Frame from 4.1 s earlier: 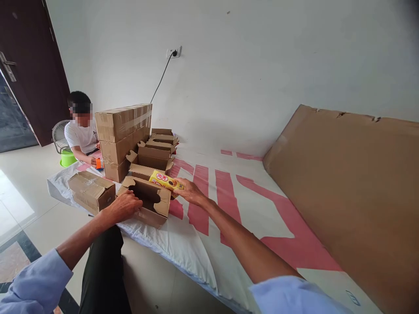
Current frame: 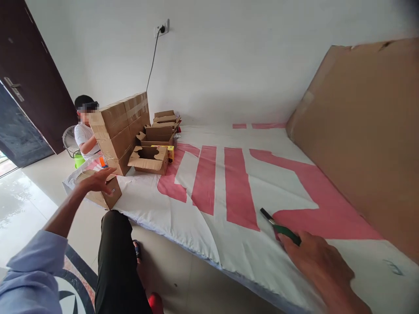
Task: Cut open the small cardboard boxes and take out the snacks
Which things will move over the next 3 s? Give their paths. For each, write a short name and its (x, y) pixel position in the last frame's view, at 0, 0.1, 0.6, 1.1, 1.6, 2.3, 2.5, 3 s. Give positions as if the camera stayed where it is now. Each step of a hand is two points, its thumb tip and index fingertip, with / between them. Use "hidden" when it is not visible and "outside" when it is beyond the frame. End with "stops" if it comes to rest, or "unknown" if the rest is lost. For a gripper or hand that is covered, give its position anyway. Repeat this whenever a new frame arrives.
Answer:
taped small cardboard box: (101, 190) (102, 189) (140, 195) (178, 206) (175, 208) (179, 213) stops
green utility knife: (282, 228) (284, 227) (283, 221) (283, 224) (261, 222) (228, 209) (230, 212) (225, 211)
left hand: (114, 196)/(120, 171) (102, 200)/(113, 175) (158, 208)/(163, 183) (153, 183)/(154, 182) (151, 190)/(152, 187) (158, 201)/(162, 197) (157, 196)/(162, 197) (158, 200)/(159, 201)
right hand: (285, 230)/(286, 237) (286, 230)/(288, 234) (284, 227)/(287, 226) (277, 229)/(289, 231) (258, 218)/(258, 226) (228, 207)/(230, 221) (229, 209)/(232, 219) (225, 208)/(228, 219)

